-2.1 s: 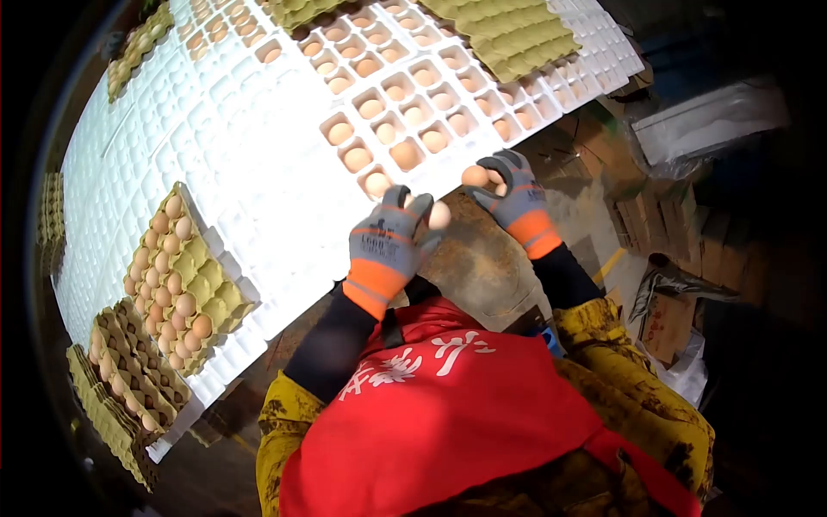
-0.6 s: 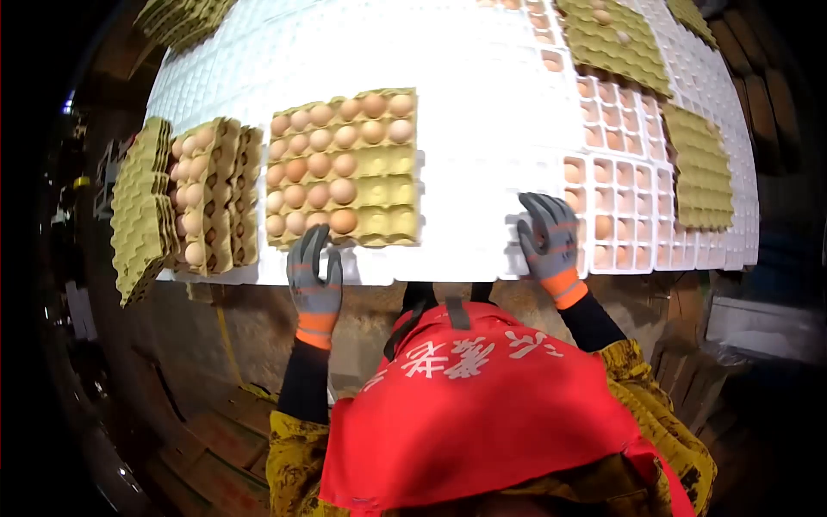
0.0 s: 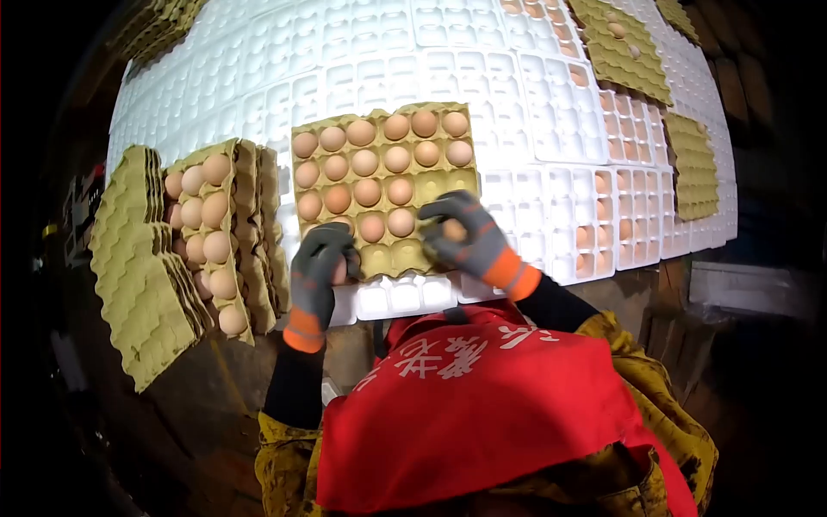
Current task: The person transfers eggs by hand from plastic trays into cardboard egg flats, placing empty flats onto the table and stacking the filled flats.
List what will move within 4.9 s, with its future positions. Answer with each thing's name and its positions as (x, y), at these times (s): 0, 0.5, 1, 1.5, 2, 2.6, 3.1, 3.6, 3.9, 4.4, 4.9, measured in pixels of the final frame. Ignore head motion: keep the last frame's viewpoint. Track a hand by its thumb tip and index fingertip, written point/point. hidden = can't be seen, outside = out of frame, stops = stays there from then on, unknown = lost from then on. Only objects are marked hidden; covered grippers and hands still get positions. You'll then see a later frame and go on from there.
handful of brown eggs: (340, 256) (365, 171) (374, 168) (442, 14) (419, 24) stops
handful of brown eggs: (452, 229) (475, 162) (474, 144) (493, 7) (544, 14) hidden hidden hidden hidden hidden hidden
handful of brown eggs: hidden hidden hidden hidden hidden hidden hidden (404, 152) (399, 152) (391, 153) (351, 141)
handful of brown eggs: hidden hidden hidden hidden hidden hidden hidden (464, 117) (464, 117) (459, 121) (453, 144)
left hand: (341, 256)/(346, 235) (376, 195)/(387, 162) (408, 198)/(405, 185) (455, 10)/outside outside outside (579, 6)/outside (411, 137)/(402, 96) (394, 136)/(429, 120) (393, 176)/(404, 139) (362, 135)/(366, 122)
right hand: (431, 237)/(427, 207) (465, 174)/(467, 140) (475, 159)/(472, 132) (487, 13)/(494, 4) (543, 2)/outside (490, 7)/outside (471, 69)/(446, 48) (512, 112)/(493, 106) (497, 121)/(489, 104) (460, 137)/(452, 104) (449, 150)/(446, 128)

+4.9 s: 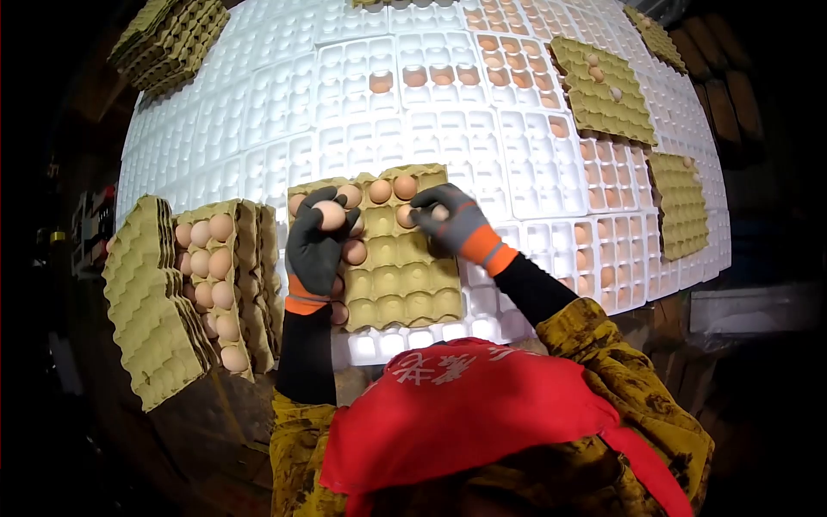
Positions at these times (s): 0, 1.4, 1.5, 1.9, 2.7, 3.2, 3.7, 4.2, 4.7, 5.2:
handful of brown eggs: (333, 216) (438, 92) (443, 88) hidden hidden hidden hidden hidden hidden hidden
handful of brown eggs: (426, 213) (512, 92) (528, 85) hidden hidden hidden hidden hidden hidden hidden
handful of brown eggs: hidden hidden hidden hidden (312, 322) (313, 301) (320, 265) (463, 112) (481, 95) hidden
handful of brown eggs: hidden hidden hidden hidden (390, 225) (362, 189) (469, 149) (518, 121) hidden hidden
left hand: (343, 211)/(347, 197) (431, 90)/(430, 75) (421, 84)/(419, 67) (412, 106)/(371, 47) (336, 330)/(333, 310) (322, 309)/(318, 289) (334, 267)/(318, 246) (453, 118)/(453, 97) (412, 81)/(447, 69) (377, 263)/(415, 196)
right hand: (423, 218)/(421, 197) (516, 73)/(514, 66) (522, 76)/(522, 62) (466, 108)/(464, 83) (370, 217)/(365, 212) (349, 195)/(339, 172) (454, 158)/(465, 141) (511, 112)/(509, 102) (514, 112)/(512, 94) (383, 264)/(342, 267)

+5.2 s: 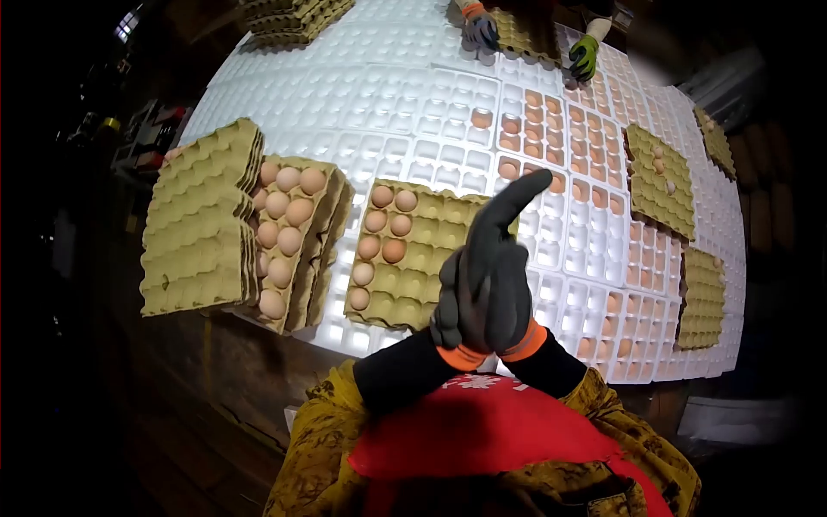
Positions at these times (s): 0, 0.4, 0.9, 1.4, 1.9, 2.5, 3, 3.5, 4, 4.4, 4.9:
handful of brown eggs: (360, 286) (360, 286) (360, 286) (360, 286) (360, 286) (360, 286) (358, 291) (353, 308) (372, 269) (522, 224) (552, 202)
handful of brown eggs: (397, 238) (397, 238) (397, 238) (397, 238) (397, 238) (397, 238) (392, 241) (415, 208) (424, 186) (603, 230) (605, 221)
left hand: (498, 244)/(528, 210) (412, 377)/(450, 339) (298, 171)/(354, 108) (193, 320)/(224, 185) (282, 331)/(300, 188) (360, 328)/(358, 287) (355, 317)/(363, 293) (360, 297)/(360, 276) (367, 284)/(370, 261) (525, 231)/(529, 207) (552, 201)/(558, 181)
right hand: (489, 253)/(449, 246) (436, 307)/(391, 290) (369, 328)/(354, 269) (366, 373)/(339, 318) (347, 381)/(310, 355) (424, 272)/(424, 248) (392, 250)/(388, 232) (414, 213)/(412, 193) (428, 194)/(434, 179) (592, 228)/(603, 219) (616, 208)/(614, 199)

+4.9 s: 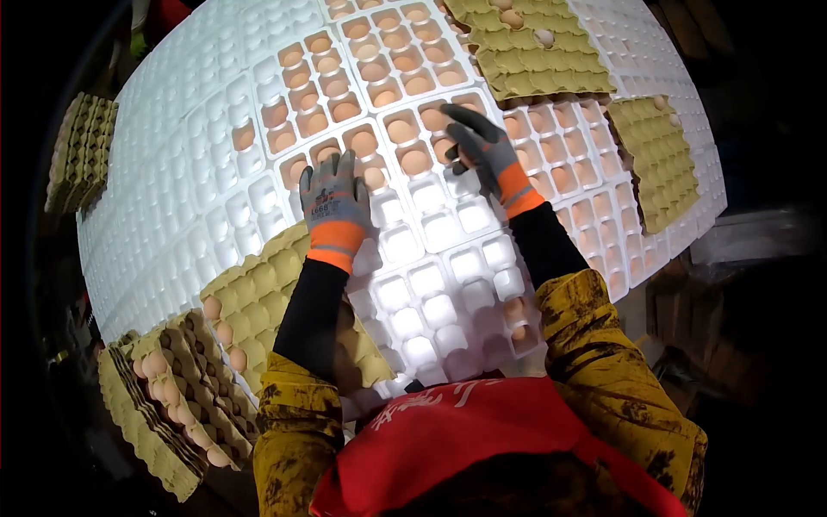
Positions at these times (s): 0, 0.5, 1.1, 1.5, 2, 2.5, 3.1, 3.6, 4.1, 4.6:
cardboard egg flat: (278, 310) (278, 310) (278, 310) (278, 310) (278, 310) (278, 310) (290, 312) (177, 355) (149, 388) (159, 424)
brown egg: (236, 358) (236, 358) (236, 357) (235, 359) (234, 361) (332, 260) hidden hidden hidden hidden
handful of brown eggs: (217, 321) (217, 321) (206, 316) (304, 258) (465, 183) (499, 178) (485, 186) hidden hidden hidden
left hand: (358, 178)/(350, 148) (239, 354)/(208, 341) (241, 354)/(226, 357) (240, 359)/(229, 353) (237, 365)/(224, 355) (339, 274)/(317, 245) (254, 351)/(221, 357) outside outside/(196, 506) (196, 497)/(188, 478)
right hand: (453, 128)/(449, 112) (280, 245)/(259, 217) (202, 340)/(198, 321) (230, 345)/(224, 331) (454, 188)/(465, 175) (498, 184)/(504, 157) (387, 329)/(385, 273) (228, 280)/(208, 223) (94, 400)/(87, 392) (98, 424)/(97, 404)

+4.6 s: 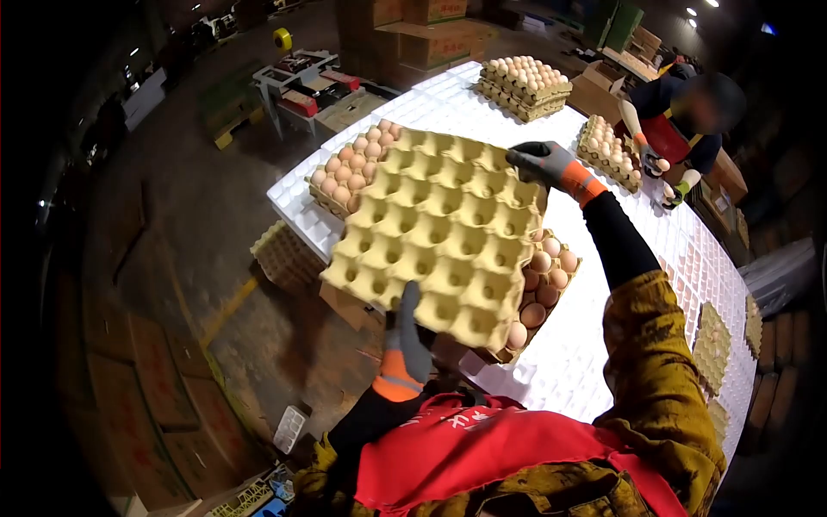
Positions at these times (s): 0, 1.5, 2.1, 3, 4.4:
cardboard egg flat: (437, 233) (387, 146) stops
handful of brown eggs: hidden (521, 295) (538, 279) (643, 369) hidden
handful of brown eggs: hidden (578, 322) (567, 299) (669, 397) hidden
left hand: (410, 299)/(415, 282) (516, 292)/(536, 276) (527, 280)/(548, 264) (643, 377)/(648, 363) (523, 227)/(531, 209)
right hand: (509, 154)/(508, 158) (578, 319)/(577, 298) (562, 310)/(575, 296) (674, 391)/(674, 383) (584, 259)/(587, 250)

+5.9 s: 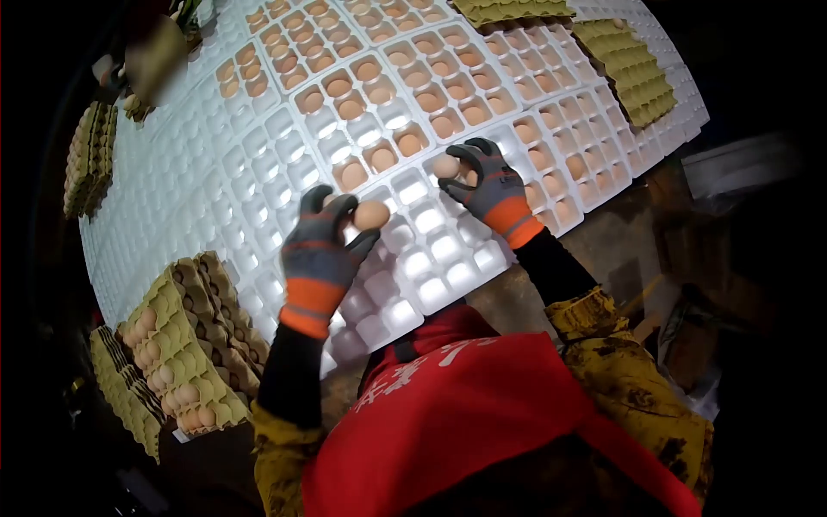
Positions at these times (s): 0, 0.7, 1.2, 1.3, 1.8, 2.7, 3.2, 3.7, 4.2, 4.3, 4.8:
handful of brown eggs: (366, 216) (391, 195) hidden hidden hidden hidden hidden hidden hidden hidden hidden
handful of brown eggs: (454, 169) (476, 152) hidden hidden hidden hidden hidden hidden hidden hidden hidden
handful of brown eggs: hidden hidden (189, 435) (189, 435) (177, 452) (178, 400) (259, 406) (406, 228) hidden hidden hidden
handful of brown eggs: hidden hidden (183, 404) (183, 404) (158, 380) (343, 290) (470, 234) (497, 181) hidden hidden hidden
left hand: (363, 235)/(347, 201) (333, 225)/(332, 201) (246, 408)/(217, 389) (208, 440)/(187, 427) (184, 457)/(169, 438) (184, 408)/(171, 391) (270, 401)/(237, 377) (415, 247)/(405, 218) (382, 270)/(368, 244) (326, 319)/(301, 291) (164, 387)/(148, 384)
right hand: (446, 185)/(454, 154) (486, 140)/(474, 123) (249, 316)/(219, 300) (204, 396)/(179, 383) (146, 386)/(145, 377) (159, 337)/(142, 316) (447, 247)/(461, 221) (491, 181)/(487, 159) (491, 159)/(480, 142) (424, 173)/(410, 149) (157, 373)/(140, 357)

